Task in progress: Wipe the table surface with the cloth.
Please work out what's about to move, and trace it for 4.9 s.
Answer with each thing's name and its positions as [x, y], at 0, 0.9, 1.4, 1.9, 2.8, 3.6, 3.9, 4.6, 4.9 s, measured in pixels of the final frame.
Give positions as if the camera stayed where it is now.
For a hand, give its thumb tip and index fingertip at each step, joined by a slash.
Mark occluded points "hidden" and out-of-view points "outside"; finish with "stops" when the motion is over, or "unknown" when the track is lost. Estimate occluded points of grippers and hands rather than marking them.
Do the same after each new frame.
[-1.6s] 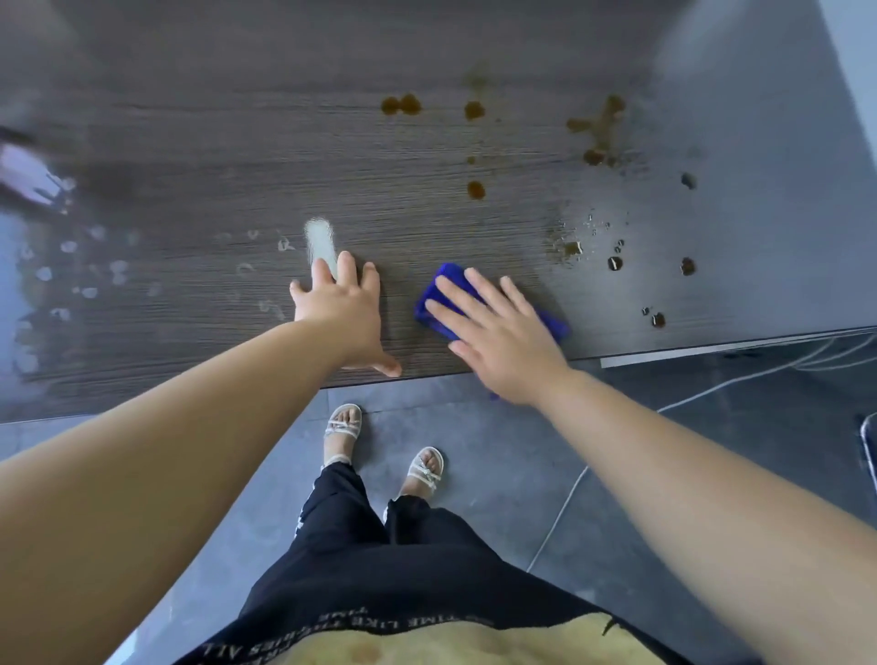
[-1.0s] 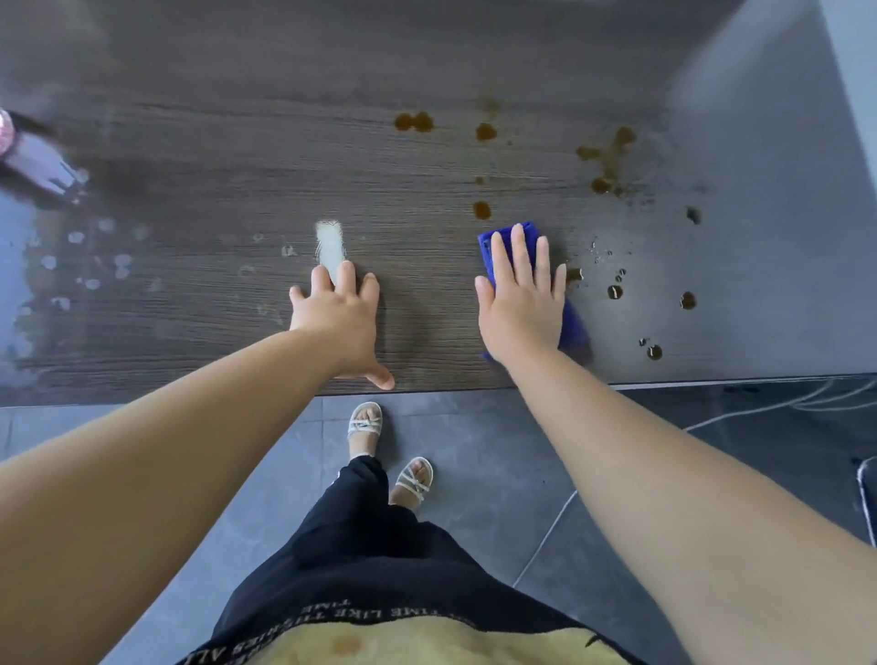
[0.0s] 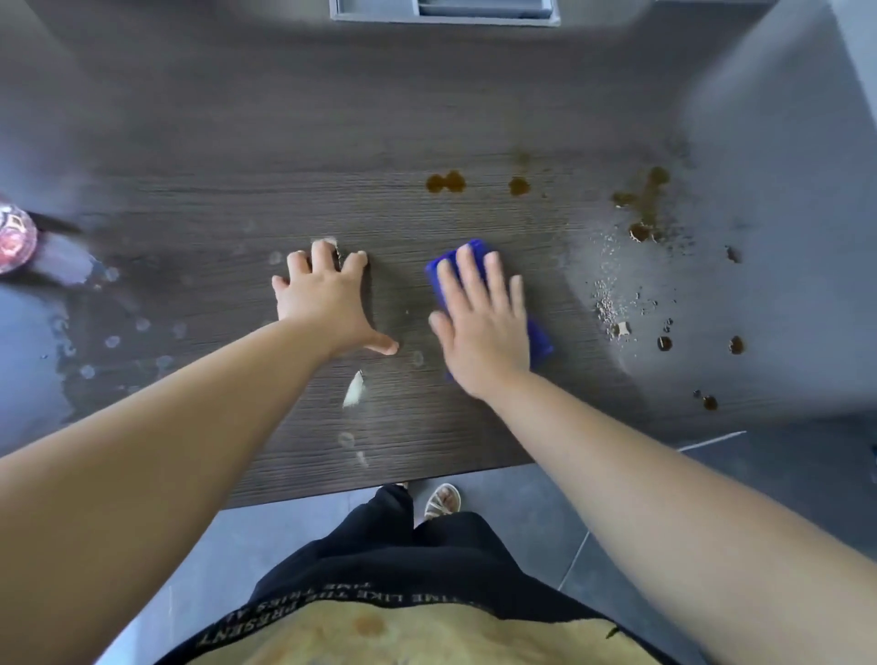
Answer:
blue cloth: [486, 310] [471, 285] [499, 277] [525, 238] [460, 217] [430, 167] [456, 151] [527, 205] [535, 208]
left hand: [402, 349]/[362, 255] [401, 350]/[362, 261] [411, 305]/[373, 200] [411, 307]/[374, 207] [411, 307]/[373, 212] [410, 304]/[371, 203] [408, 304]/[370, 202] [428, 280]/[412, 199] [469, 279]/[453, 211]
right hand: [437, 310]/[446, 264] [419, 301]/[421, 252] [461, 298]/[445, 258] [487, 249]/[476, 215] [428, 241]/[407, 209] [387, 184]/[372, 144] [400, 150]/[408, 111] [483, 199]/[494, 160] [499, 223]/[490, 177]

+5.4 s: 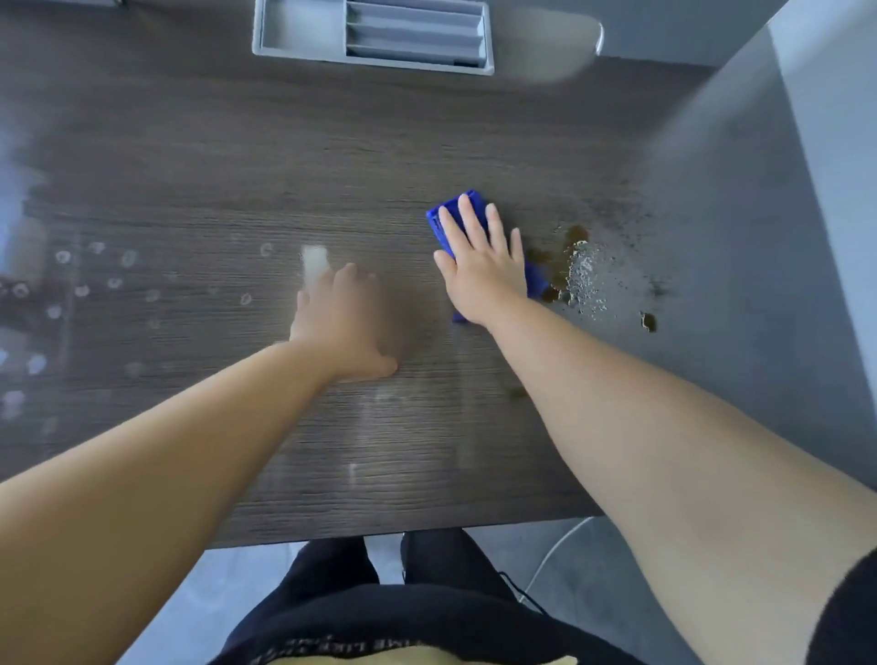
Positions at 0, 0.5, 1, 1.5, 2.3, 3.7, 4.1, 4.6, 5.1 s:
blue cloth: [485, 251] [464, 327] [439, 418] [509, 430] [537, 433] [600, 469] [614, 448] [613, 427] [632, 390]
left hand: [399, 360]/[373, 271] [368, 351]/[373, 285] [375, 409]/[386, 347] [417, 468]/[406, 402] [425, 494]/[407, 415] [526, 500]/[495, 395] [525, 500]/[493, 394] [525, 498]/[493, 398] [507, 425]/[487, 320]
right hand: [440, 252]/[446, 208] [403, 331]/[422, 280] [375, 439]/[383, 382] [464, 448]/[459, 394] [494, 450]/[487, 399] [549, 505]/[540, 448] [555, 477]/[557, 413] [573, 456]/[554, 406] [587, 399]/[588, 352]

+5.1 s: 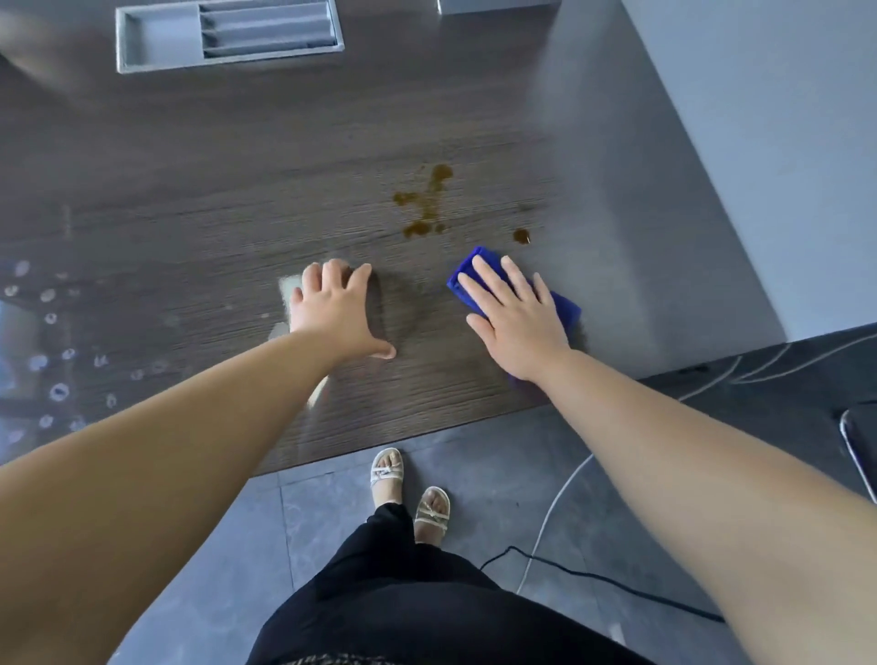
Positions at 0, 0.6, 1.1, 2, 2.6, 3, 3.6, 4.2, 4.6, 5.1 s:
blue cloth: [513, 299] [502, 275] [522, 243] [513, 180] [468, 179] [451, 177] [457, 138] [424, 182] [429, 209] [436, 275]
left hand: [397, 351]/[363, 260] [396, 341]/[361, 249] [406, 311]/[361, 245] [412, 294]/[356, 220] [412, 294]/[357, 234] [412, 295]/[355, 229] [410, 294]/[355, 226] [408, 290]/[351, 216] [360, 265]/[344, 228] [344, 308]/[330, 277]
right hand: [473, 315]/[468, 274] [447, 276]/[466, 235] [478, 249]/[478, 211] [469, 182]/[466, 154] [426, 201]/[417, 166] [411, 205]/[395, 171] [420, 156]/[405, 131] [385, 213]/[364, 182] [392, 246]/[372, 210] [411, 322]/[377, 291]

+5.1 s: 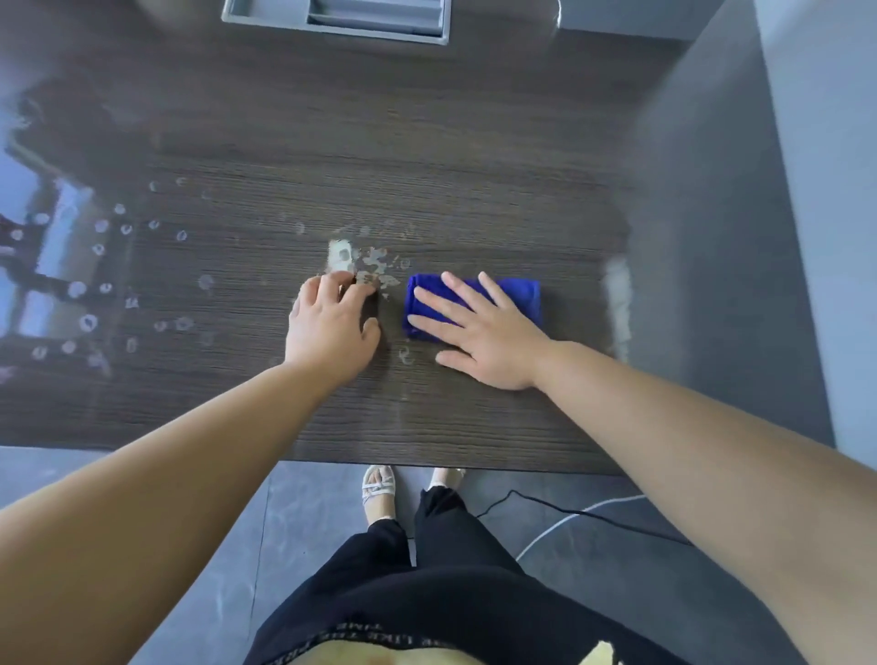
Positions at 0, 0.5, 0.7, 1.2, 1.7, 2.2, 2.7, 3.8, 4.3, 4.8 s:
blue cloth: [474, 307] [471, 305] [481, 286] [463, 248] [455, 175] [429, 143] [413, 117] [283, 187] [237, 158] [205, 115]
left hand: [372, 315]/[367, 279] [364, 330]/[365, 288] [361, 327]/[361, 285] [366, 287]/[325, 232] [373, 294]/[327, 209] [372, 293]/[326, 210] [372, 289]/[325, 201] [222, 275]/[162, 207] [195, 261]/[161, 209] [149, 267]/[102, 201]
right hand: [434, 349]/[410, 307] [431, 334]/[414, 289] [415, 295]/[431, 246] [403, 257]/[417, 212] [402, 193]/[401, 153] [390, 167]/[374, 135] [366, 131]/[363, 97] [246, 229]/[225, 192] [204, 190]/[180, 163] [165, 140]/[152, 111]

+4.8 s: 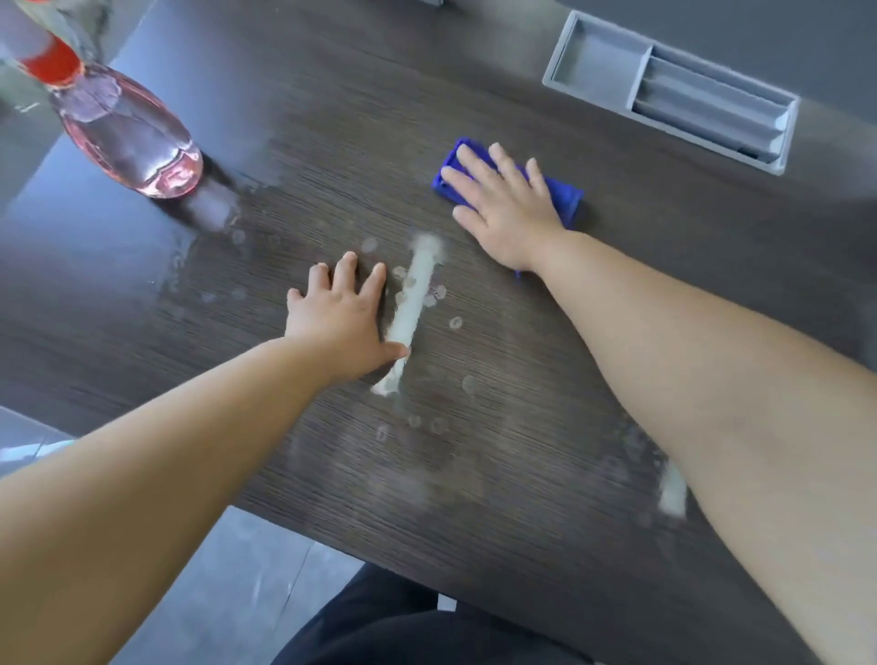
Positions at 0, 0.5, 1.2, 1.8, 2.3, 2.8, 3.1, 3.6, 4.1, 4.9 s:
blue cloth: [507, 191] [477, 158] [363, 302] [478, 307] [446, 366] [378, 336] [337, 285] [263, 349] [256, 436] [459, 432]
left hand: [411, 344]/[379, 256] [412, 342]/[376, 255] [286, 343]/[276, 308] [335, 430]/[318, 383] [300, 507]/[280, 452] [225, 459]/[225, 407] [199, 429]/[204, 378] [160, 423]/[160, 389] [152, 449]/[159, 410] [333, 510]/[329, 456]
right hand: [458, 206]/[450, 167] [424, 166]/[420, 131] [321, 360]/[295, 317] [426, 330]/[418, 283] [379, 398]/[378, 340] [298, 360]/[309, 304] [278, 307]/[276, 260] [222, 397]/[193, 353] [215, 503]/[189, 460] [383, 480]/[378, 416]

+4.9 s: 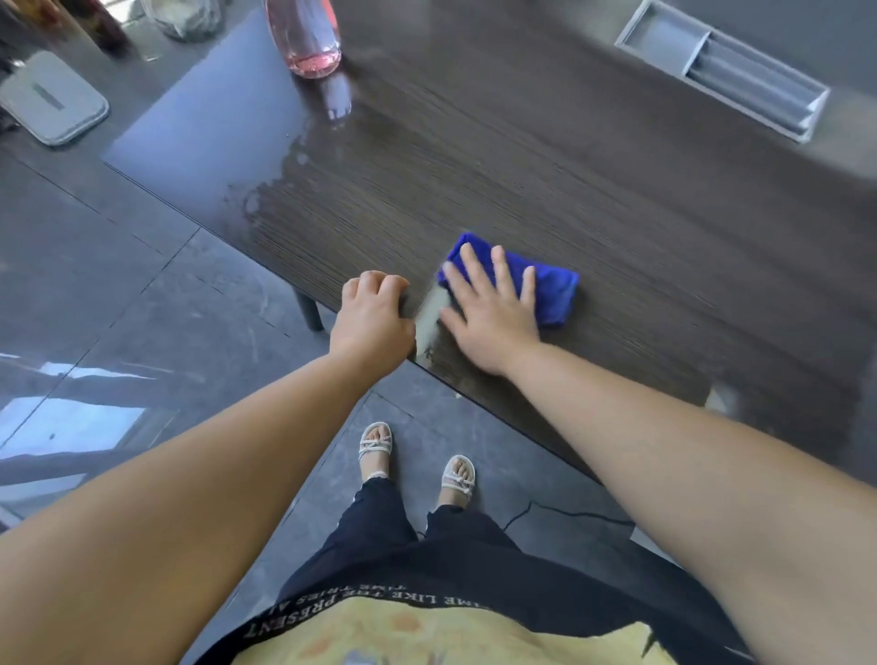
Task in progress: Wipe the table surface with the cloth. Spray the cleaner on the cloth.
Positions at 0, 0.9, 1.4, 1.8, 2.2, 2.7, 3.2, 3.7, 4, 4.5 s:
blue cloth: [508, 281] [535, 279] [431, 175] [392, 130] [399, 109] [399, 116] [397, 106] [389, 214] [387, 185] [388, 230]
left hand: [401, 314]/[402, 280] [455, 286]/[451, 267] [425, 114]/[398, 117] [383, 87]/[367, 78] [357, 73]/[350, 30] [420, 35]/[408, 43] [344, 48]/[343, 55] [343, 252]/[339, 242] [337, 194]/[333, 175] [343, 280]/[345, 270]
right hand: [441, 307]/[444, 262] [510, 280]/[508, 269] [425, 136]/[426, 144] [398, 51]/[391, 82] [432, 66]/[421, 40] [414, 36]/[413, 14] [445, 119]/[446, 111] [435, 258]/[433, 248] [435, 188]/[431, 175] [428, 286]/[427, 279]

